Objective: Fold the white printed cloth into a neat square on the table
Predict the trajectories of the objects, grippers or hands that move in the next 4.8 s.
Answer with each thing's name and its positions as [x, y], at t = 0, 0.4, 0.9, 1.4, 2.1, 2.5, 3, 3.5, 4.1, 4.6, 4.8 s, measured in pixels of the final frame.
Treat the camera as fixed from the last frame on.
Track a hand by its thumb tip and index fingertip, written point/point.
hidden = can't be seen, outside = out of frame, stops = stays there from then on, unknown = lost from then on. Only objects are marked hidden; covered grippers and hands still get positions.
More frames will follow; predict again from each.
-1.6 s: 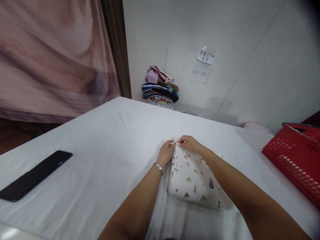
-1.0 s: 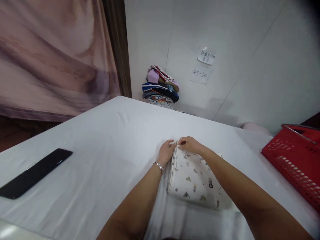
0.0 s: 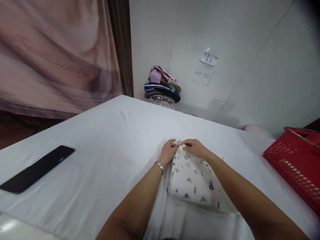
white printed cloth: [197, 177] [197, 177] [197, 176] [197, 176] [197, 176] [196, 176] [196, 172] [196, 172] [200, 173] [203, 175] [203, 174]
left hand: [179, 146]/[176, 140] [177, 145]/[175, 140] [178, 144]/[175, 139] [178, 142]/[176, 141] [177, 143]/[175, 141] [179, 142]/[176, 141] [178, 141]/[177, 144] [177, 141]/[175, 145] [175, 153]/[170, 157] [180, 165]/[175, 168] [180, 166]/[175, 165]
right hand: [184, 148]/[180, 146] [183, 147]/[179, 141] [183, 146]/[180, 142] [182, 148]/[178, 143] [182, 144]/[180, 142] [180, 144]/[177, 142] [203, 158]/[203, 150] [212, 160]/[213, 152] [219, 180]/[216, 170] [230, 175]/[226, 167] [229, 176]/[225, 168]

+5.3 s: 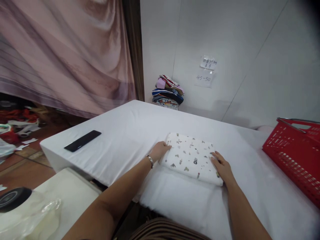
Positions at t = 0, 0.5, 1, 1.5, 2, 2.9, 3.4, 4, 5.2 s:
white printed cloth: [190, 155] [189, 155] [189, 155] [189, 156] [189, 156] [190, 156] [190, 155] [188, 154] [206, 159]
left hand: [171, 146]/[167, 150] [169, 144]/[166, 148] [168, 145]/[165, 148] [170, 141]/[167, 144] [170, 141]/[167, 144] [166, 139]/[164, 145] [166, 162]/[161, 162] [164, 153]/[161, 154] [195, 171]/[189, 177]
right hand: [212, 158]/[211, 154] [211, 159]/[210, 154] [211, 159]/[210, 154] [211, 159]/[210, 154] [210, 159]/[210, 154] [211, 159]/[210, 154] [212, 159]/[210, 155] [214, 156]/[213, 152] [234, 156]/[234, 150]

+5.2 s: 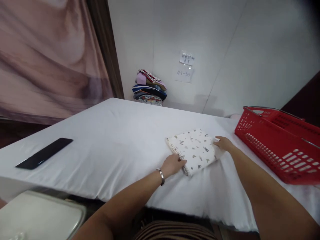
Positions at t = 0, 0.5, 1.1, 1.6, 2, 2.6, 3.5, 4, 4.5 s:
left hand: [185, 161]/[180, 168] [170, 144]/[169, 147] [167, 139]/[168, 139] [167, 140]/[169, 138] [168, 139]/[169, 138] [168, 138]/[168, 136] [166, 138]/[168, 134] [167, 139]/[169, 140] [166, 138]/[167, 139]
right hand: [215, 142]/[214, 137] [178, 153]/[175, 148] [175, 146]/[174, 146] [173, 140]/[171, 140] [173, 140]/[170, 141] [173, 140]/[170, 141] [174, 140]/[171, 140] [173, 140]/[168, 141] [172, 138]/[167, 138]

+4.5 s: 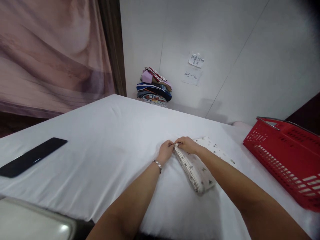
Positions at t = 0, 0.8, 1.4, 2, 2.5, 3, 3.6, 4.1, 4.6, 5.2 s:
white printed cloth: [204, 161] [202, 162] [200, 161] [199, 160] [201, 160] [201, 155] [205, 157] [206, 156] [206, 156] [204, 156]
left hand: [173, 145]/[174, 146] [177, 146]/[176, 144] [175, 144]/[175, 146] [174, 144]/[174, 146] [175, 148]/[177, 147] [177, 158]/[176, 154] [188, 164]/[189, 164] [188, 164]/[189, 163] [190, 161]/[187, 163] [185, 165]/[187, 164]
right hand: [180, 146]/[174, 146] [178, 146]/[174, 144] [197, 141]/[199, 136] [212, 146]/[214, 142] [226, 155]/[229, 153] [220, 154]/[219, 150] [219, 185]/[216, 178] [219, 189]/[217, 178] [220, 188]/[216, 179] [223, 188]/[215, 177]

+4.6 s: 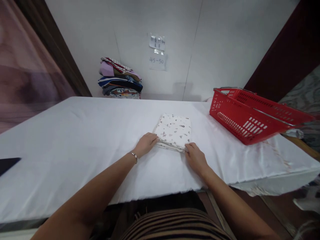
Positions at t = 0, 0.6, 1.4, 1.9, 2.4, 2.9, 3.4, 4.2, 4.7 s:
left hand: [160, 139]/[160, 142] [157, 144]/[160, 143] [158, 147]/[160, 144] [159, 136]/[157, 141] [163, 125]/[160, 125] [159, 125]/[157, 126] [160, 126]/[158, 128] [161, 126]/[158, 128] [158, 129]/[157, 130]
right hand: [188, 152]/[184, 147] [190, 151]/[184, 146] [193, 153]/[186, 147] [178, 157]/[174, 145] [178, 156]/[174, 145] [177, 157]/[174, 145] [171, 131]/[172, 124] [160, 121]/[160, 117] [159, 138]/[160, 131]

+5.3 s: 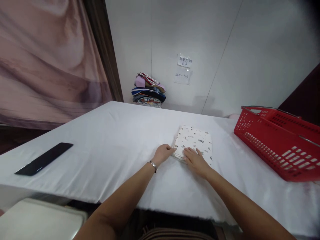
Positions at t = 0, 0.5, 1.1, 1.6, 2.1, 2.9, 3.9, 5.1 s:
white printed cloth: [193, 144] [193, 146] [194, 146] [193, 145] [192, 145] [201, 151] [198, 150] [202, 150]
left hand: [175, 149]/[171, 152] [173, 150]/[171, 151] [182, 147]/[183, 142] [182, 149]/[183, 145] [174, 143]/[173, 139] [188, 161]/[182, 150] [188, 161]/[188, 156] [193, 170]/[194, 166]
right hand: [185, 157]/[182, 152] [187, 164]/[185, 154] [182, 168]/[180, 154] [205, 177]/[203, 165] [204, 149]/[208, 142] [184, 142]/[183, 136] [183, 140]/[182, 136] [227, 171]/[221, 165]

